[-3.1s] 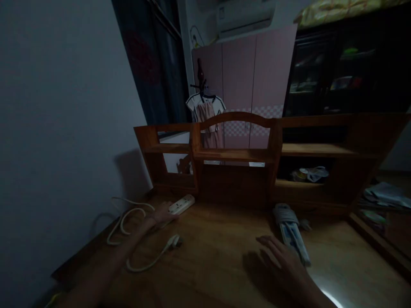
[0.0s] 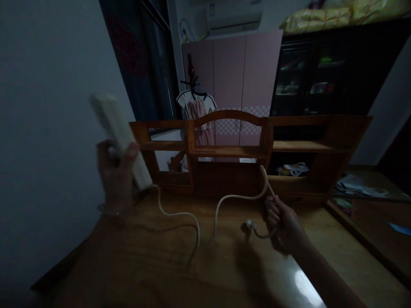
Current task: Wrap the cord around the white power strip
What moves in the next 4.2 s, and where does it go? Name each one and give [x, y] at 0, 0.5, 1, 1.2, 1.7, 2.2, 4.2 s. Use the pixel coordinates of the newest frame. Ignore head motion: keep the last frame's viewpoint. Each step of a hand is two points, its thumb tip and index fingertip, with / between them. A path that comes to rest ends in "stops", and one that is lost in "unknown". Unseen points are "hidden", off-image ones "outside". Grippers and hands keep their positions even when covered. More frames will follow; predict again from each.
white power strip with cord: hidden [206, 194] [189, 174] [163, 156] [96, 70] [167, 171] [212, 168]
right hand: [273, 197]/[273, 204] [264, 201]/[264, 200] [274, 223]/[264, 211] [271, 222]/[270, 192] [166, 244]/[163, 242] [239, 306]/[235, 302] outside

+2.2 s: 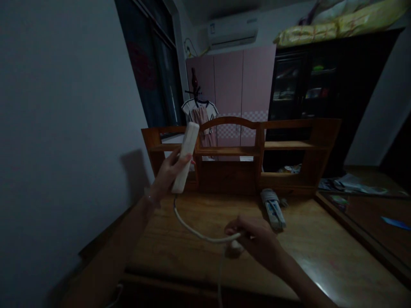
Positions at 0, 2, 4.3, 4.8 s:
white power strip with cord: [185, 158] [213, 151] hidden hidden
left hand: [191, 157]/[193, 154] [219, 151]/[227, 150] unknown
right hand: [230, 234]/[229, 235] [246, 271]/[244, 267] [208, 217]/[213, 230] [207, 240]/[208, 240]

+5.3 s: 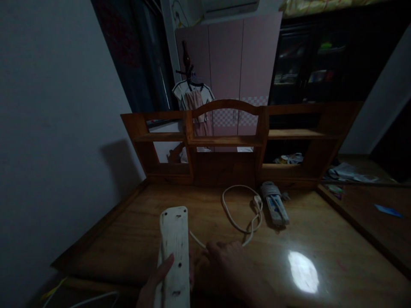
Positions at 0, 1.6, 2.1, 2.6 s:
white power strip with cord: [175, 267] hidden hidden [199, 291]
right hand: [208, 254]/[211, 256] [209, 264]/[207, 253] [200, 243]/[206, 251] [207, 230]/[205, 236]

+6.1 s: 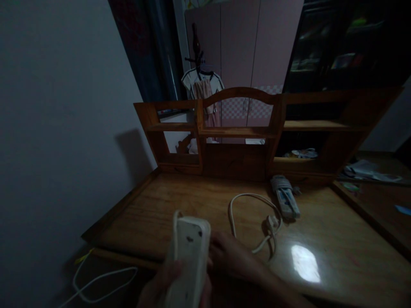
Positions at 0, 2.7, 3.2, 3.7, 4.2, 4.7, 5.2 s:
white power strip with cord: [187, 272] hidden hidden hidden [191, 269] [178, 274] [202, 292]
right hand: [205, 247]/[201, 254] [226, 268]/[217, 256] [215, 275]/[213, 273] [210, 227]/[207, 231] [215, 236]/[212, 236] [217, 246]/[212, 246] [217, 252]/[215, 251]

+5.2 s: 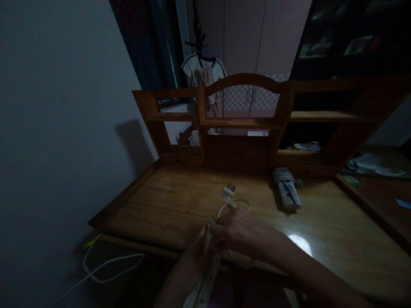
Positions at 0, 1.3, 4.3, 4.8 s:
white power strip with cord: [205, 275] [186, 258] [222, 254] [214, 249]
left hand: [218, 240]/[220, 227] [172, 257]/[191, 246] [230, 267]/[215, 243] [219, 231]/[208, 220]
right hand: [219, 240]/[217, 239] [219, 233]/[214, 211] [236, 225]/[228, 225] [234, 227]/[223, 224]

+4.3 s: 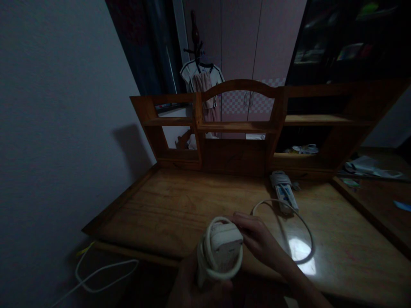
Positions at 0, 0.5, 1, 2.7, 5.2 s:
white power strip with cord: [216, 261] [208, 256] [208, 260] [211, 262] hidden
left hand: [224, 275]/[209, 249] [213, 237]/[203, 226] [203, 228]/[211, 232] [208, 241]/[206, 231] unknown
right hand: [230, 231]/[223, 231] [228, 232]/[218, 230] [234, 238]/[224, 225] [213, 236]/[227, 231] [233, 234]/[246, 228]

